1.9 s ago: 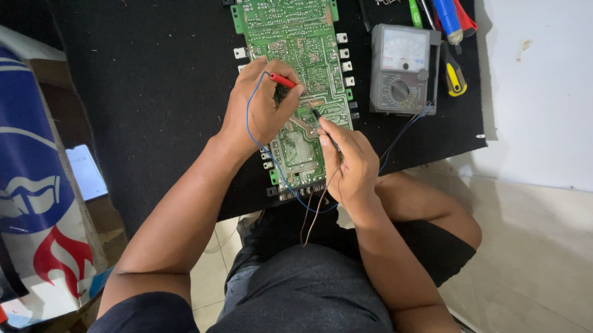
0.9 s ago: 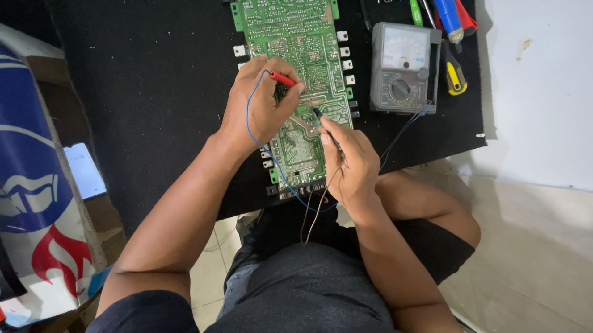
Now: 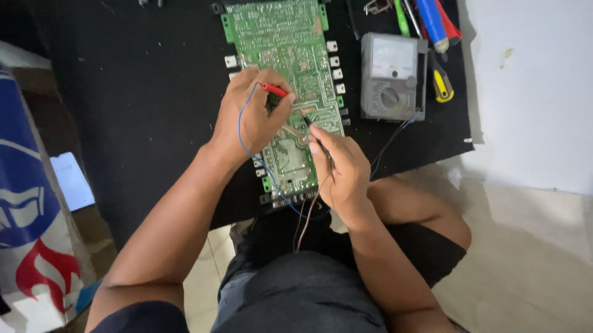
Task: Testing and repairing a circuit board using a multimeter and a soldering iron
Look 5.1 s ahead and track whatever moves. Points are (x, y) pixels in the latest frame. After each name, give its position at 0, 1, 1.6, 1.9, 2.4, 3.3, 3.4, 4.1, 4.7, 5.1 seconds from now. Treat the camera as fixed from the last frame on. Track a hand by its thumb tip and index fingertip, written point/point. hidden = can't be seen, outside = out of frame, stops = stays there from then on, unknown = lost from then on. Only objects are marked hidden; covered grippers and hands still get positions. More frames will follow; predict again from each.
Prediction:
red multimeter probe: (277, 91) (275, 88) (275, 88) (267, 79) (319, 124) (330, 136) (327, 141) (338, 147) (348, 152) (276, 81)
black multimeter probe: (317, 138) (317, 134) (319, 137) (321, 133) (348, 112) (347, 114) (342, 120) hidden hidden (373, 152)
left hand: (290, 98)/(285, 90) (285, 96)/(281, 91) (288, 96)/(281, 93) (285, 82)/(284, 68) (330, 123)/(330, 118) outside outside (396, 207)/(345, 203) (348, 180)/(363, 176) (299, 84)/(297, 64)
right hand: (311, 143)/(311, 125) (314, 140)/(313, 123) (315, 142)/(315, 125) (316, 141)/(316, 124) (327, 133)/(339, 114) (333, 135)/(337, 124) (326, 140)/(334, 128) (341, 135)/(347, 123) (325, 132)/(328, 117) (365, 158)/(368, 136)

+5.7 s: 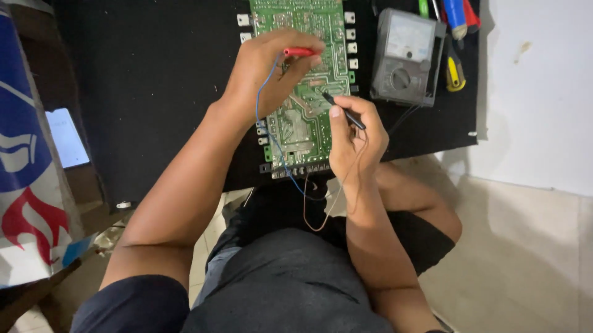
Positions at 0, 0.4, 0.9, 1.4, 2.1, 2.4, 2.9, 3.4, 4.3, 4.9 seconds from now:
black multimeter probe: (345, 111) (348, 112) (343, 113) (341, 110) (340, 109) (337, 110) (337, 110) (335, 109) (333, 111) (347, 124)
left hand: (316, 62)/(317, 47) (313, 60)/(311, 49) (307, 66)/(304, 62) (306, 63)/(302, 56) (308, 66)/(301, 56) (309, 68)/(303, 60) (309, 66)/(301, 59) (308, 67)/(301, 60) (306, 72)/(300, 63) (308, 67)/(300, 58)

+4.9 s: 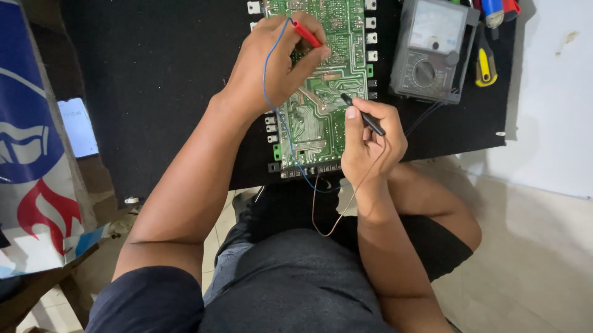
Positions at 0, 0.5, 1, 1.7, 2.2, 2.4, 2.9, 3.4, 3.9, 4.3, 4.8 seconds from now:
red multimeter probe: (309, 36) hidden hidden (307, 45) (312, 45) stops
black multimeter probe: (364, 115) (373, 106) (359, 115) (351, 105) (352, 106) (362, 113) (360, 111) (358, 111) (358, 108) stops
left hand: (326, 52)/(318, 42) (326, 62)/(317, 55) unknown
right hand: (352, 112)/(357, 104) (357, 102)/(362, 92) (349, 113)/(352, 100) (345, 109)/(344, 96) (347, 111)/(346, 97) (352, 116)/(356, 103) (350, 115)/(353, 100) (348, 114)/(351, 98) stops

